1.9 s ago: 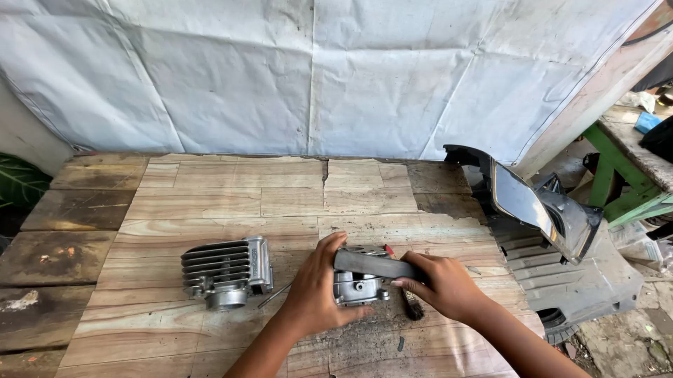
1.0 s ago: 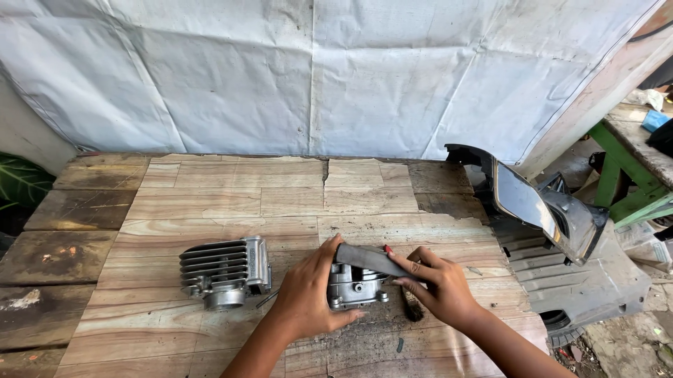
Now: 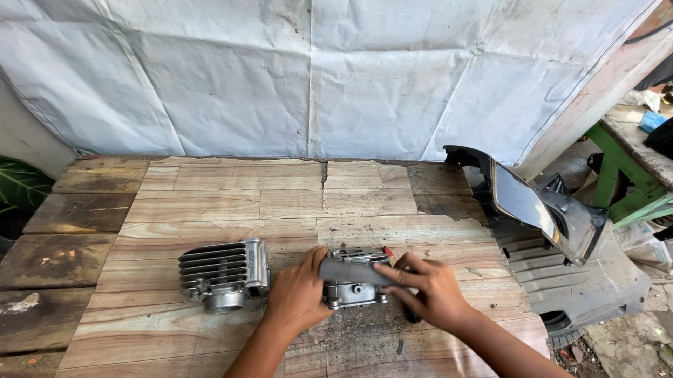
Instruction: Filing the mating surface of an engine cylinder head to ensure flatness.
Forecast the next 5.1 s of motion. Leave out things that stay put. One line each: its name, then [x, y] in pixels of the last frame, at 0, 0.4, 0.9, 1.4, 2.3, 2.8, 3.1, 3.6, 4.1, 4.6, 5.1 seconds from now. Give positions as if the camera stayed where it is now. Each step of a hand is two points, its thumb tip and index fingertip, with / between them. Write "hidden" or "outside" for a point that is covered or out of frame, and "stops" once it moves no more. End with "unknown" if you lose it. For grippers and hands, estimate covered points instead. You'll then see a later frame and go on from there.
long flat gray file: [374, 274] [380, 264] [383, 256] [377, 270] [379, 262] [381, 262] [377, 264] [378, 263] [376, 275] [372, 277] [377, 264]
left hand: [324, 299]/[318, 251] [335, 292]/[319, 248] [335, 297]/[320, 245] [334, 290]/[324, 248] [338, 290]/[321, 247] [332, 292]/[320, 245] [335, 291]/[323, 247] [330, 289]/[321, 246] [328, 295]/[323, 249] [328, 300]/[323, 247] [333, 294]/[321, 248]
right hand: [387, 286]/[375, 266] [393, 279]/[385, 258] [393, 273]/[388, 248] [390, 280]/[379, 261] [391, 278]/[384, 255] [392, 277]/[384, 255] [392, 280]/[383, 259] [390, 276]/[383, 255] [388, 287]/[376, 266] [384, 289]/[373, 269] [389, 279]/[382, 254]

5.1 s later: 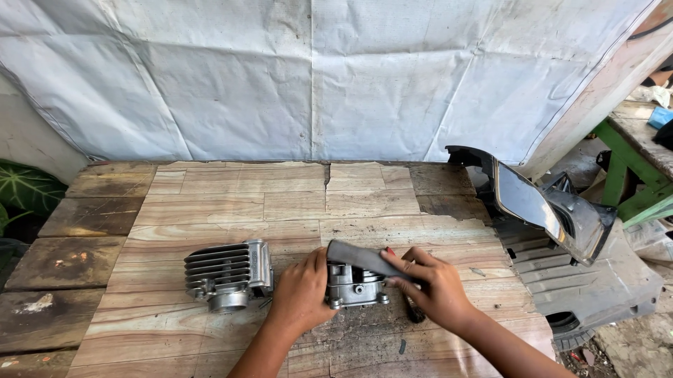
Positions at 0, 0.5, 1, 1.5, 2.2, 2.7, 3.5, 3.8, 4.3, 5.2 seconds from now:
long flat gray file: [379, 264] [377, 267] [376, 274] [372, 281] [379, 261] [375, 263] [376, 261] [374, 272] [374, 266] [369, 274]
right hand: [391, 279]/[383, 254] [392, 281]/[382, 260] [388, 288]/[377, 266] [384, 291]/[372, 271] [392, 276]/[385, 253] [388, 281]/[380, 257] [392, 279]/[382, 252] [388, 288]/[376, 264] [389, 282]/[382, 259] [385, 288]/[377, 267]

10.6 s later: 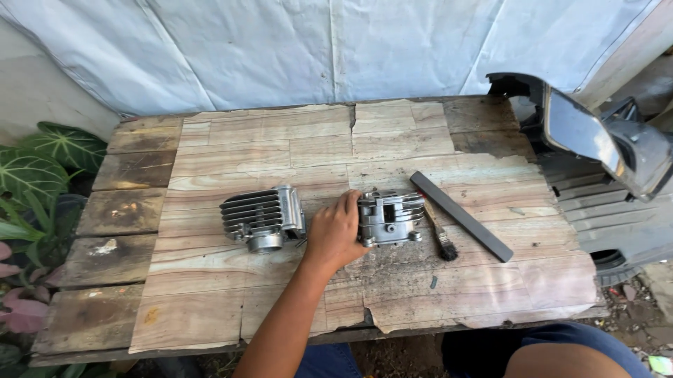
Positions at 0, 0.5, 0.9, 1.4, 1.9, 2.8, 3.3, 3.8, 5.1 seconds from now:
long flat gray file: [461, 216] [461, 216] [461, 216] [463, 210] [464, 192] [410, 213] [406, 214] [405, 219] [399, 213]

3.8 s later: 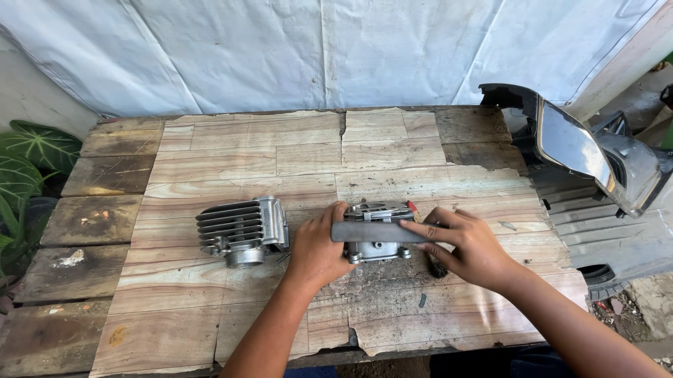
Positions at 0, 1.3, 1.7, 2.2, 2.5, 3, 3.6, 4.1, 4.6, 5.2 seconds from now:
long flat gray file: [389, 232] [383, 227] [387, 234] [394, 234] [397, 223] [388, 238] [390, 232] [398, 219] [398, 214] [385, 212]
right hand: [420, 244]/[404, 223] [408, 240]/[395, 211] [411, 244]/[396, 216] [414, 244]/[399, 217] [415, 239]/[403, 213] [414, 242]/[399, 218] [413, 243]/[400, 214] [420, 230]/[410, 202] [414, 235]/[405, 205] [411, 241]/[397, 206]

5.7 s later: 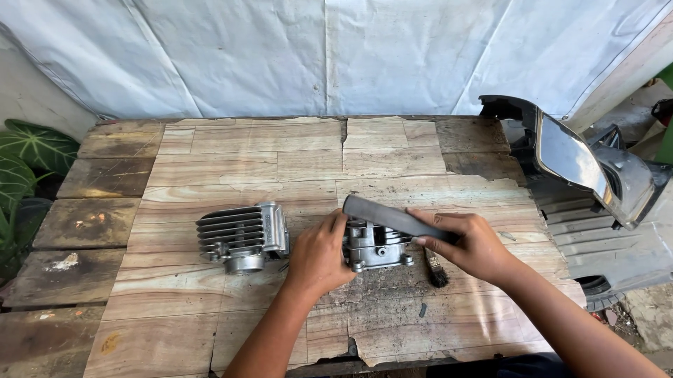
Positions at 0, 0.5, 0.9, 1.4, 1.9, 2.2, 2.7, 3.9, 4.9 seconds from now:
long flat gray file: [399, 220] [398, 232] [398, 243] [397, 238] [421, 231] [438, 248] [446, 237] [449, 222] [443, 238]
left hand: [344, 253]/[347, 212] [346, 253]/[346, 213] [347, 253]/[347, 213] [359, 259]/[349, 214] [358, 256]/[348, 211] [357, 256]/[349, 212] [359, 257]/[350, 205] [379, 267]/[365, 208] [379, 268]/[366, 208]
right hand: [419, 247]/[410, 225] [419, 253]/[408, 231] [420, 256]/[411, 236] [419, 255]/[409, 229] [443, 250]/[433, 226] [453, 261]/[441, 231] [457, 246]/[444, 223] [451, 242]/[445, 219] [452, 247]/[444, 224]

